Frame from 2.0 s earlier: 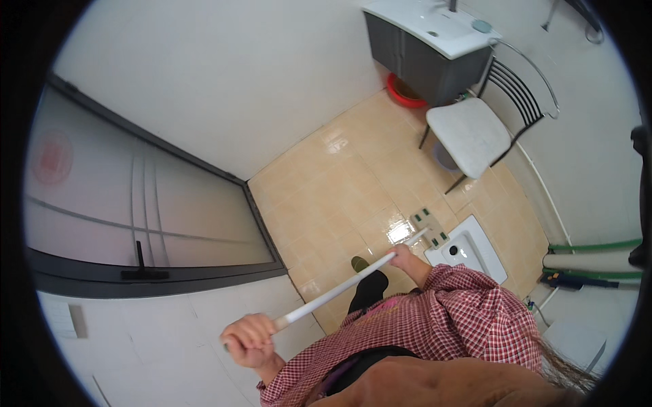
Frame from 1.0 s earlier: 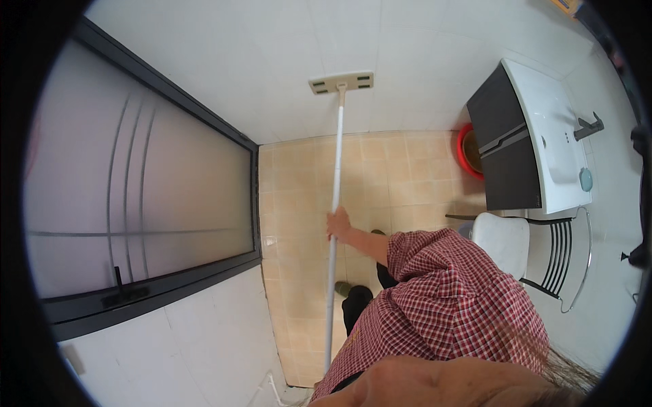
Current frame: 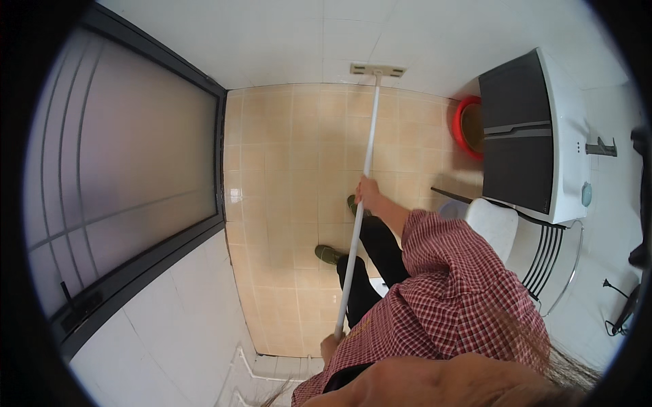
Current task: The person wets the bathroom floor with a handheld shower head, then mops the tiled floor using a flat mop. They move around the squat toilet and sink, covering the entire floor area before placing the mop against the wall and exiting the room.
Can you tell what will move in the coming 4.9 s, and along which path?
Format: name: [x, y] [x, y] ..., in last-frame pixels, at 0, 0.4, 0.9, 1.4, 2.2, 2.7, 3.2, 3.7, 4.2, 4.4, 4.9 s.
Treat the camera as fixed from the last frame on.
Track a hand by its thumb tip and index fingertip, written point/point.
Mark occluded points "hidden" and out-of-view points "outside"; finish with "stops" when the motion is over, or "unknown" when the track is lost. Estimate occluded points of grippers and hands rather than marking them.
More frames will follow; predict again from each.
white-handled flat mop: [364, 193] [344, 198] [369, 214] [339, 219] [338, 205] [317, 206] [327, 218] [377, 213] [410, 214] [431, 187] [372, 170]
left hand: [346, 332]/[339, 342] [344, 341]/[341, 350] [344, 353]/[339, 361] [361, 347]/[357, 354] [358, 341]/[357, 348] [344, 343]/[342, 354] [323, 369]/[319, 357] [321, 338]/[324, 337] [324, 319]/[325, 311] [338, 263]/[341, 258] [249, 250]/[268, 262]
right hand: [362, 174]/[361, 186] [338, 197]/[339, 206] [365, 204]/[364, 214] [332, 219]/[334, 229] [329, 177]/[330, 186] [310, 178]/[313, 189] [325, 196]/[325, 204] [381, 191]/[385, 193] [423, 188]/[427, 191] [445, 169]/[447, 169] [404, 146]/[398, 148]

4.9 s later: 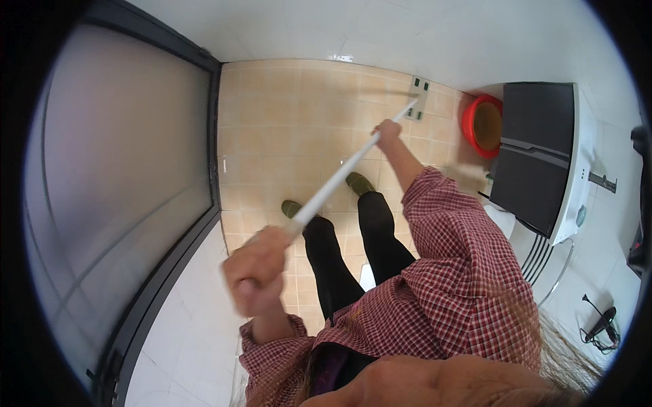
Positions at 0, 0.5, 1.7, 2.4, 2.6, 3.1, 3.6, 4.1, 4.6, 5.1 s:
white-handled flat mop: [365, 150] [346, 159] [333, 168] [383, 138] [341, 152] [329, 168] [360, 172] [353, 160] [340, 203] [327, 202]
left hand: [242, 278]/[264, 282] [222, 305]/[247, 317] [228, 318]/[249, 325] [259, 198]/[269, 213] [195, 258]/[213, 274] [199, 328]/[223, 340] [279, 319]/[293, 325] [290, 326]/[310, 331] [280, 382]/[297, 380] [284, 366]/[307, 367]
right hand: [387, 119]/[381, 121] [347, 141]/[352, 140] [334, 149]/[341, 151] [409, 116]/[407, 118] [357, 135]/[358, 138] [332, 151]/[336, 153] [360, 149]/[362, 150] [353, 129]/[358, 127] [340, 169]/[345, 165] [330, 165]/[342, 150]

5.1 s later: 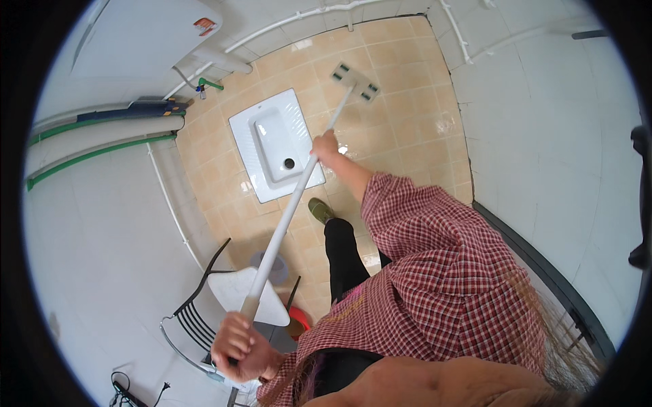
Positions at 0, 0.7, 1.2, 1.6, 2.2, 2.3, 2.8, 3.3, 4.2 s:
white-handled flat mop: [309, 170] [373, 172] [316, 172] [289, 209] [382, 152] [360, 146] [274, 204] [348, 222] [283, 221]
left hand: [214, 353]/[242, 359] [226, 239]/[243, 262] [118, 279]/[147, 309] [157, 403]/[182, 403] [243, 223]/[264, 252] [202, 249]/[227, 275] [180, 377]/[208, 387] [208, 351]/[225, 356] [213, 394]/[240, 395]
right hand: [316, 141]/[333, 131] [380, 157]/[380, 161] [319, 163]/[323, 163] [295, 184]/[298, 182] [399, 130]/[398, 131] [370, 126]/[372, 128] [284, 179]/[293, 175] [365, 198]/[366, 199] [285, 196]/[284, 196]

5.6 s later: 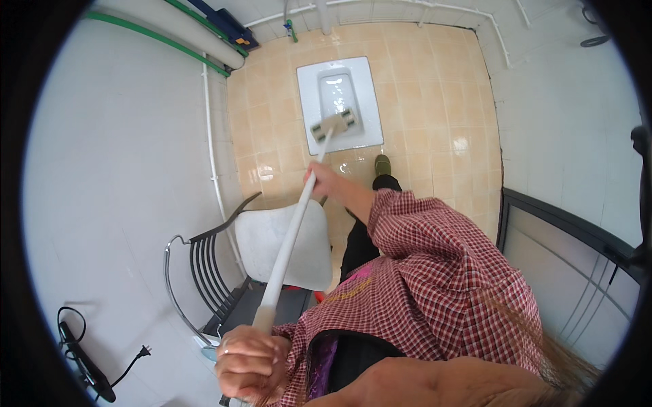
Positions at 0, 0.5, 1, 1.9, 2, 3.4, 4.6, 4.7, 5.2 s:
white-handled flat mop: [308, 190] [316, 205] [228, 167] [303, 81] [311, 79] [289, 144] hidden hidden hidden
left hand: [266, 383]/[271, 369] [268, 370]/[271, 364] unknown
right hand: [311, 169]/[315, 171] [324, 171]/[324, 172] [306, 140]/[310, 138] [319, 89]/[327, 87] [326, 87]/[333, 85] [299, 138]/[308, 132] unknown

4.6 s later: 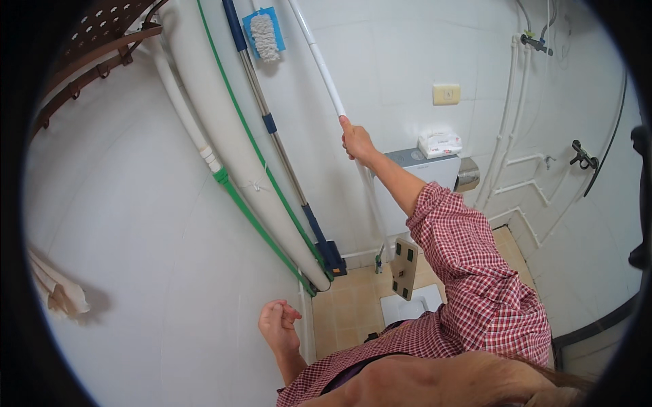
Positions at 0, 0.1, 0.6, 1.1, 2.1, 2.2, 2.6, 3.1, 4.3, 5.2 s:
white-handled flat mop: [347, 129] [329, 139] [384, 111] [376, 128] stops
frosted glass door with dark frame: [596, 351] [596, 351] [596, 351] [596, 351] [596, 351] [596, 351] [596, 351] [596, 351] [543, 81] [492, 44]
left hand: [277, 305]/[282, 303] [260, 326]/[265, 323] [299, 285]/[307, 286] [372, 230]/[378, 229] [390, 197]/[393, 197] [384, 197]/[387, 197] [395, 197]/[398, 199] [479, 182]/[479, 186] [550, 134]/[537, 105] [498, 140]/[498, 113]
right hand: [343, 117]/[347, 143] [331, 121]/[336, 148] [375, 100]/[367, 120] [381, 123]/[385, 114] [470, 282]/[470, 284] [469, 265]/[469, 268] [495, 225]/[496, 228] [538, 148]/[540, 134] [543, 122]/[544, 121] [520, 84]/[536, 77]

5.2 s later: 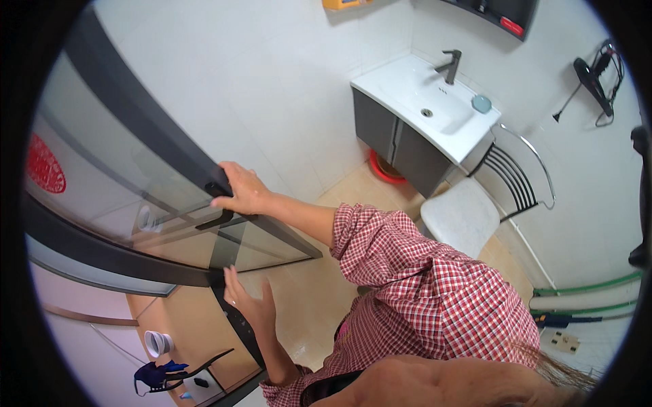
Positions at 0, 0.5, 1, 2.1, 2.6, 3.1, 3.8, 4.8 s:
frosted glass door with dark frame: [158, 193] [171, 352] [188, 339] [182, 359] [182, 359] [182, 359] [182, 359] hidden
black phone: [202, 383] [202, 383] [202, 383] [202, 383] [202, 383] [202, 383] hidden outside
left hand: [262, 287]/[232, 270] outside unknown
right hand: [216, 203]/[221, 165] [210, 250]/[212, 236] [278, 191]/[291, 172] [300, 356]/[303, 352] [309, 351]/[314, 351] [313, 364]/[318, 364] outside outside

